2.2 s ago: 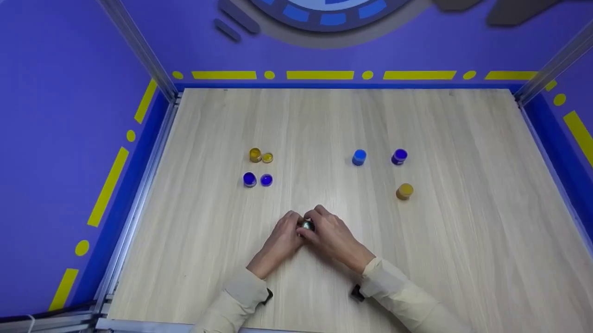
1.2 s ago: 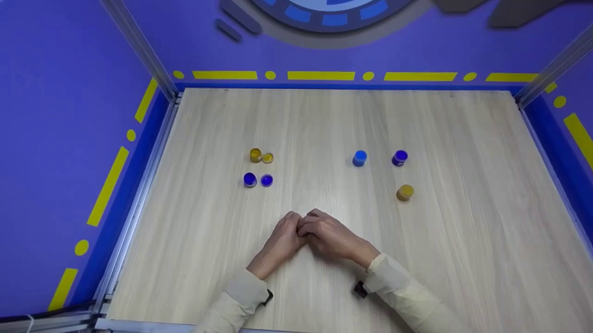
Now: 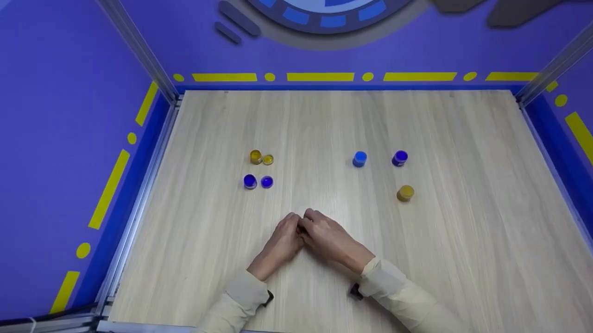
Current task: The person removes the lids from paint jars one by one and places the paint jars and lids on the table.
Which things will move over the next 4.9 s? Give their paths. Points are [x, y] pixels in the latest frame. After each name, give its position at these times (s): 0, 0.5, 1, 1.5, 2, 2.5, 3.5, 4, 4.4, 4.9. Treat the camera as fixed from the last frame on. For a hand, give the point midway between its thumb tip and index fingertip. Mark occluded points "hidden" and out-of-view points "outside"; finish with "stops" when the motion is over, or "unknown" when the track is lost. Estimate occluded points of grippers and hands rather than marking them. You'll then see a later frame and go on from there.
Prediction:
green paint jar: hidden hidden [303, 230] [302, 230] [305, 230] [308, 230] [305, 196] [298, 173] [295, 161] [292, 156]
green jar lid: hidden hidden [305, 224] [303, 227] [313, 225] [323, 224] [329, 213] [330, 209] [327, 205] [322, 195]
left hand: [306, 235] [308, 237] [309, 235] [304, 235] [309, 236] [314, 234] [309, 201] [301, 181] [298, 168] [296, 162]
right hand: [305, 233] [307, 240] [307, 226] [308, 233] [308, 237] [322, 228] [329, 218] [328, 211] [326, 209] [322, 199]

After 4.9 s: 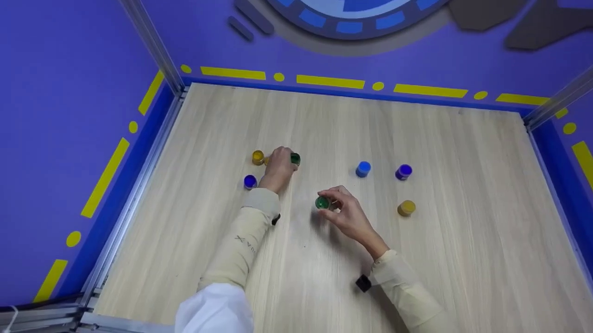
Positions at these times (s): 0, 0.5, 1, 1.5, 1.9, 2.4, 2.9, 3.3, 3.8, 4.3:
green jar lid: [322, 203] [310, 188] [297, 186] [293, 183] stops
right hand: [322, 207] [311, 193] [299, 190] [293, 188] [292, 188] [292, 189] [300, 185] [337, 178] [361, 169] [364, 174]

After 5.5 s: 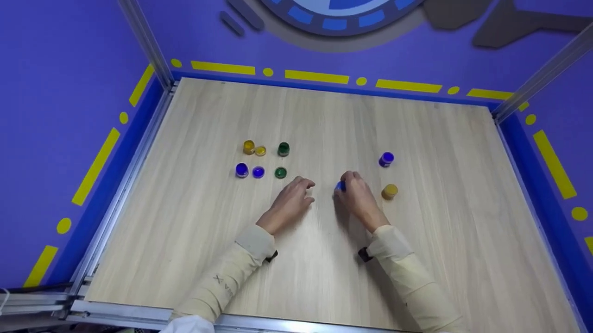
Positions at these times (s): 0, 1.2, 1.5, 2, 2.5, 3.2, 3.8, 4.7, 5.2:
light blue paint jar: [340, 189] [324, 213] stops
light blue jar lid: [341, 185] [325, 210] stops
left hand: [316, 195] [326, 216] [325, 217] [330, 221] [329, 220] stops
right hand: [343, 189] [330, 214] [328, 214] [325, 216] [336, 205] [326, 215] [327, 221] [326, 211] [325, 215]

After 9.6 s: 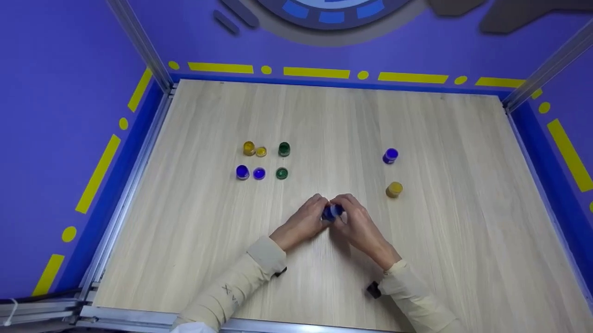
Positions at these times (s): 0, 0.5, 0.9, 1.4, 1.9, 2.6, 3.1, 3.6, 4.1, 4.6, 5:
light blue paint jar: [328, 214] [329, 211] [323, 199] [319, 184] [313, 165] [312, 150] stops
light blue jar lid: [335, 210] [345, 209] [346, 206] [350, 203] [350, 202] [351, 201] [352, 201] [351, 200] [344, 188] [331, 175] [319, 169]
left hand: [333, 217] [332, 213] [327, 204] [322, 188] [316, 170] [314, 155] [313, 153] [310, 153] [311, 163] [310, 180] [306, 192]
right hand: [336, 213] [345, 211] [346, 210] [350, 207] [351, 207] [351, 206] [352, 205] [351, 203] [343, 190] [330, 179] [321, 172]

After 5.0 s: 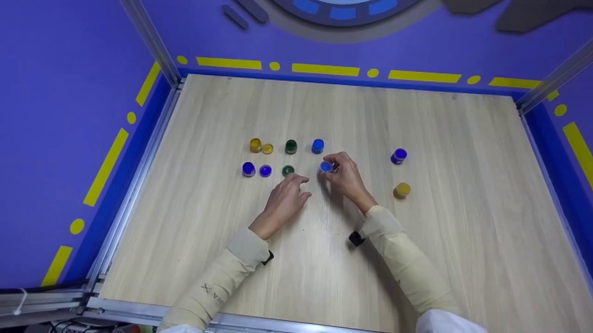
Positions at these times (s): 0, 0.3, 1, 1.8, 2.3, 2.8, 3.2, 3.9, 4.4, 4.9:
ochre paint jar with lid: [401, 191] [401, 191] [401, 191] [401, 191] [401, 191] [399, 193] [393, 203] [373, 213] [364, 218] [359, 221]
left hand: [312, 190] [310, 198] [310, 204] [323, 209] [343, 208] [364, 206] [375, 209] [373, 218] [364, 222] [357, 226]
right hand: [328, 171] [324, 171] [319, 171] [376, 175] [407, 181] [405, 190] [399, 201] [379, 214] [366, 221] [360, 224]

